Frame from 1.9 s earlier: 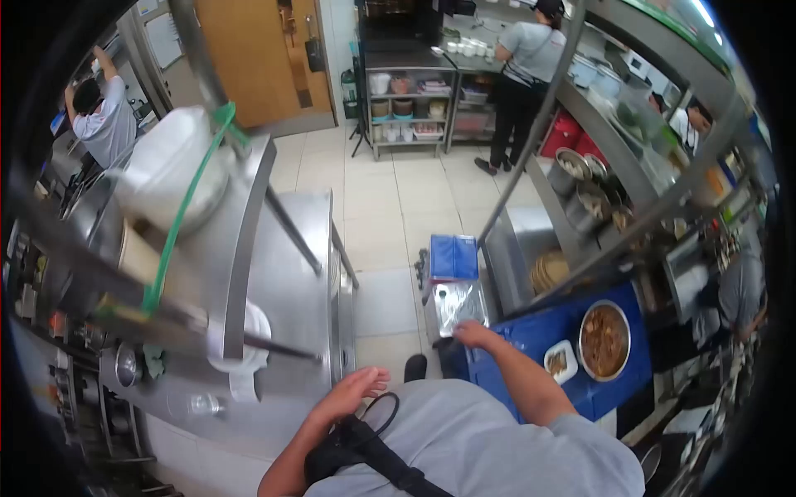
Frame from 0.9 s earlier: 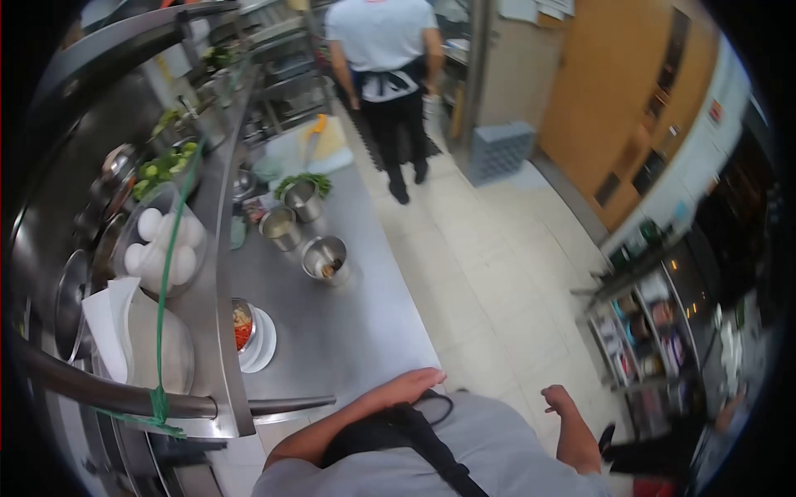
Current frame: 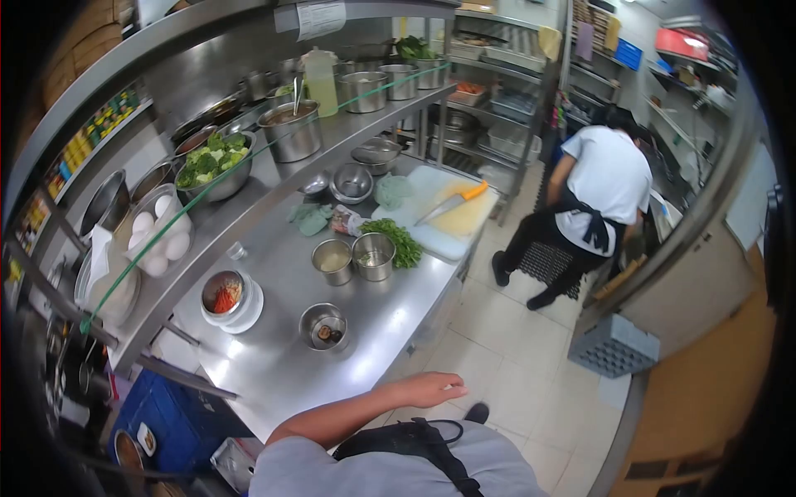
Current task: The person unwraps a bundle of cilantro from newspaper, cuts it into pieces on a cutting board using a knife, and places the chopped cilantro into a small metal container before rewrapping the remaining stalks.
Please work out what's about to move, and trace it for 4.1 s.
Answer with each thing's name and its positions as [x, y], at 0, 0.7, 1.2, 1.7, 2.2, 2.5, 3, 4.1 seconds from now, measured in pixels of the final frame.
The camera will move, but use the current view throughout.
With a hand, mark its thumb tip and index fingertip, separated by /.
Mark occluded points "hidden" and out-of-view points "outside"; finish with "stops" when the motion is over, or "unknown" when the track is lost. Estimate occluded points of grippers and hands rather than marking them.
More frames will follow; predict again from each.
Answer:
knife with orange handle: [453, 201] [453, 201] [453, 201] [452, 207] [467, 197] [443, 195] [429, 185] [429, 185]
green cloth: [310, 217] [310, 217] [331, 205] [358, 190] [426, 219] [428, 201] [448, 196] [410, 277]
left hand: [465, 391]/[461, 389] [380, 233]/[370, 230] [317, 218]/[305, 218] [350, 185]/[344, 182] [423, 200]/[408, 196] [418, 191]/[416, 189] [435, 189]/[437, 192] [380, 261]/[363, 247]
right hand: [494, 461]/[495, 444] [543, 314]/[542, 316] [538, 289]/[540, 292] [473, 195]/[467, 191] [491, 194]/[493, 197] [471, 185]/[471, 183] [447, 208]/[435, 191] [476, 199]/[470, 192]

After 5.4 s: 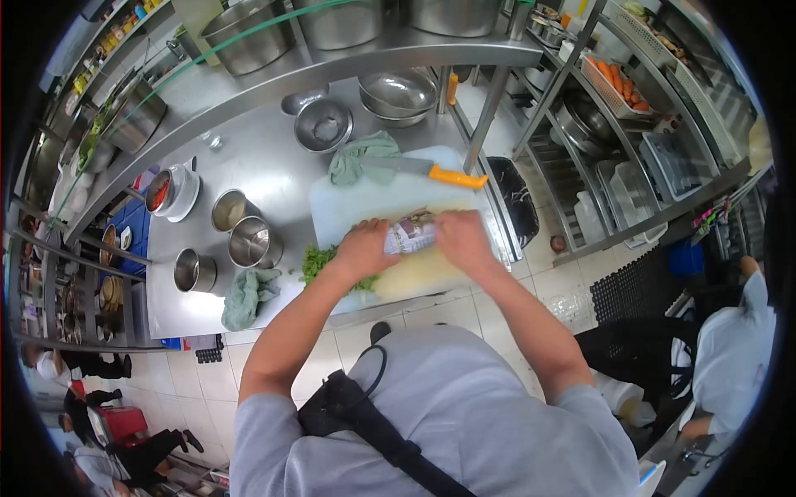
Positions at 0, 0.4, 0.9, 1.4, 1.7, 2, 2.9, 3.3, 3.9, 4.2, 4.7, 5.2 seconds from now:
bunch of cilantro: [342, 265] [341, 263] [370, 276] [394, 273] [405, 278] [400, 264] [397, 260] [410, 283] [359, 241] [345, 232] [352, 237] [352, 237]
newspaper sheet: [409, 234] [408, 231] [397, 198] [428, 192] [442, 194] [436, 186] [459, 249] [452, 208] [435, 233] [425, 223] [416, 224] [416, 224]
yellow rubber band: hidden hidden [417, 243] hidden hidden hidden hidden hidden [550, 200] [528, 219] [481, 256] [365, 336]
left hand: [395, 260]/[387, 222] [393, 256]/[386, 229] [394, 219]/[394, 217] [423, 221]/[432, 222] [440, 228]/[445, 225] [432, 216]/[443, 218] [435, 279]/[455, 243] [446, 247]/[452, 216] [408, 256]/[418, 215] [404, 235]/[409, 204] [481, 265]/[497, 261] [436, 390]/[480, 326]
right hand: [437, 227]/[439, 227] [399, 243]/[405, 244] [411, 237]/[414, 239] [440, 224]/[443, 221] [448, 237]/[452, 241] [479, 250]/[484, 264] [531, 216]/[531, 223] [515, 244]/[512, 230] [561, 191]/[555, 182] [529, 223]/[521, 202] [471, 273]/[480, 207] [414, 229]/[400, 236]

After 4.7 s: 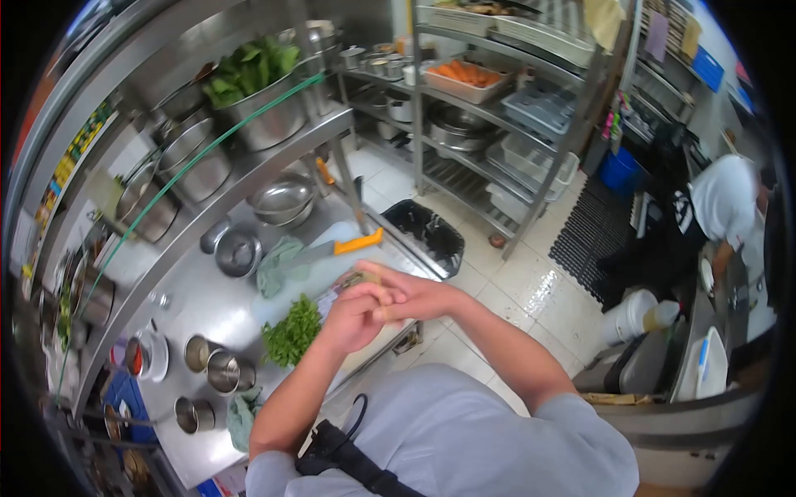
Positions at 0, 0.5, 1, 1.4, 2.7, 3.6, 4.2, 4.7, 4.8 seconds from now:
green cloth: [244, 416] [244, 416] [266, 419] [428, 301] [271, 399] [247, 394] stops
bunch of cilantro: [296, 329] [296, 329] [296, 329] [296, 329] [296, 329] [297, 346] [285, 343] [292, 352] [295, 355]
newspaper sheet: [338, 291] [338, 291] [338, 291] [338, 291] [338, 291] [347, 310] [345, 319] [355, 327] [353, 328]
yellow rubber band: [379, 296] [322, 398] [250, 454] [365, 348] [262, 432] [294, 375] [299, 396] [296, 371] [294, 366]
left hand: [383, 302]/[393, 292] [389, 413]/[396, 348] [254, 407]/[258, 397] [360, 267]/[383, 252] [279, 396]/[264, 386] [339, 343]/[318, 314] [334, 354]/[321, 330] [336, 340]/[333, 322] [332, 331]/[330, 322]
right hand: [376, 312]/[362, 260] [326, 303]/[323, 313] [337, 208]/[321, 227] [317, 296]/[302, 281] [386, 361]/[385, 345] [371, 328]/[365, 312] [367, 334]/[357, 322] [369, 324]/[365, 304] [367, 322]/[363, 300]

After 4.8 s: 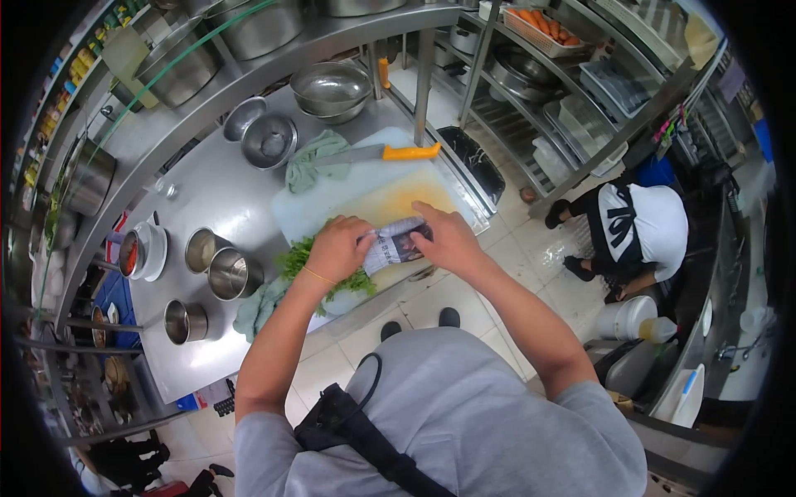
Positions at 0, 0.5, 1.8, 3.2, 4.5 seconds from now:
bunch of cilantro: [323, 263] [334, 277] [351, 245] [351, 235] [354, 231]
newspaper sheet: [397, 244] [371, 217] [357, 149] [340, 57] [318, 56]
yellow rubber band: [318, 276] [308, 221] [279, 187] [218, 70] [126, 20]
left hand: [373, 242]/[372, 231] [354, 179]/[348, 183] [334, 108]/[328, 109] outside unknown
right hand: [417, 239]/[416, 213] [400, 245]/[387, 213] [399, 250]/[402, 239] [386, 253]/[390, 249] [384, 264]/[389, 263]

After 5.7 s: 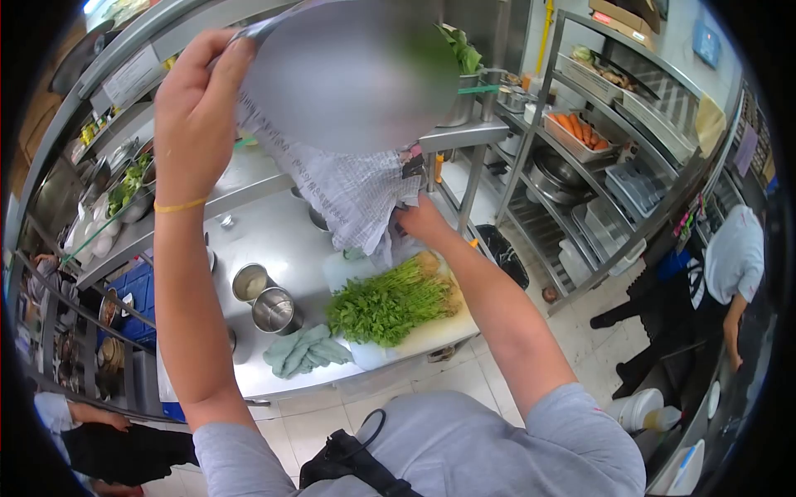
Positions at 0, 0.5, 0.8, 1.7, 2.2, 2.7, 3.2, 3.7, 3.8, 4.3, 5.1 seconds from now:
green cloth: [306, 352] [306, 352] [306, 352] [303, 359] [302, 423] stops
bunch of cilantro: [389, 302] [389, 302] [389, 302] [389, 302] [407, 321] [415, 319] [399, 318] [406, 297] [399, 289] [334, 282] [220, 379]
newspaper sheet: [348, 155] [363, 274] [493, 287] [587, 379] [587, 411] [585, 470] [585, 435] [563, 426] [562, 419] [556, 379] [301, 278]
yellow rubber band: [180, 205] [236, 395] [280, 400] [281, 389] [403, 316] [403, 312] [394, 324] [356, 308] [347, 304] [293, 279] [252, 342]
left hand: [240, 45]/[249, 46] [263, 325]/[267, 321] [302, 351]/[286, 329] [306, 355]/[298, 337] [436, 325]/[435, 277] [433, 335]/[435, 294] [429, 331]/[435, 300] [417, 263]/[410, 245] [399, 247]/[400, 240] [304, 212]/[331, 207] [199, 343]/[216, 330]
right hand: [395, 210]/[393, 200] [467, 192]/[462, 182] [554, 216]/[553, 217] [636, 349]/[636, 349] [617, 411]/[623, 408] [620, 456]/[623, 457] [614, 430]/[617, 431] [593, 418]/[599, 414] [592, 413]/[598, 405] [589, 358]/[592, 334] [281, 184]/[278, 172]

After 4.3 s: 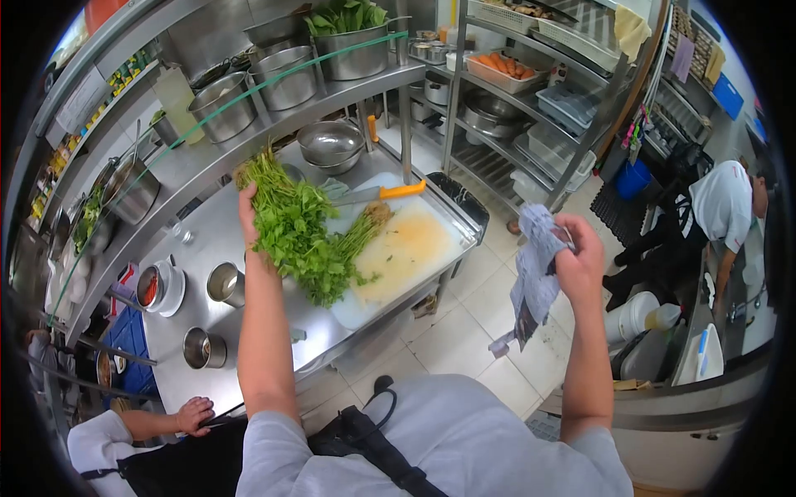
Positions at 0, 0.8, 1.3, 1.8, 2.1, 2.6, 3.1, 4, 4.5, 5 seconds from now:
bunch of cilantro: [292, 226] [232, 366] [255, 341] [365, 295] [380, 270] [392, 257] [411, 263] [416, 277] stops
newspaper sheet: [535, 273] [261, 234] [396, 263] [415, 242] [420, 230] [437, 238] [444, 241] [437, 217] [388, 236] [387, 233]
yellow rubber band: [257, 250] [235, 325] [227, 368] [339, 322] [352, 284] [365, 268] [408, 262] [352, 259] [317, 257] [391, 259]
left hand: [252, 183]/[276, 173] [187, 346]/[200, 328] [218, 314]/[233, 297] [362, 264]/[363, 262] [384, 236]/[367, 232] [406, 227]/[381, 220] [433, 239]/[400, 215] [426, 196]/[416, 173] [333, 223]/[327, 206] [435, 234]/[396, 221]
right hand: [560, 245]/[555, 221] [226, 150]/[222, 144] [433, 209]/[439, 205] [440, 201]/[444, 202] [453, 197]/[458, 181] [471, 215]/[473, 219] [480, 220]/[471, 225] [471, 188]/[465, 203] [437, 232]/[439, 221] [438, 239]/[433, 242]

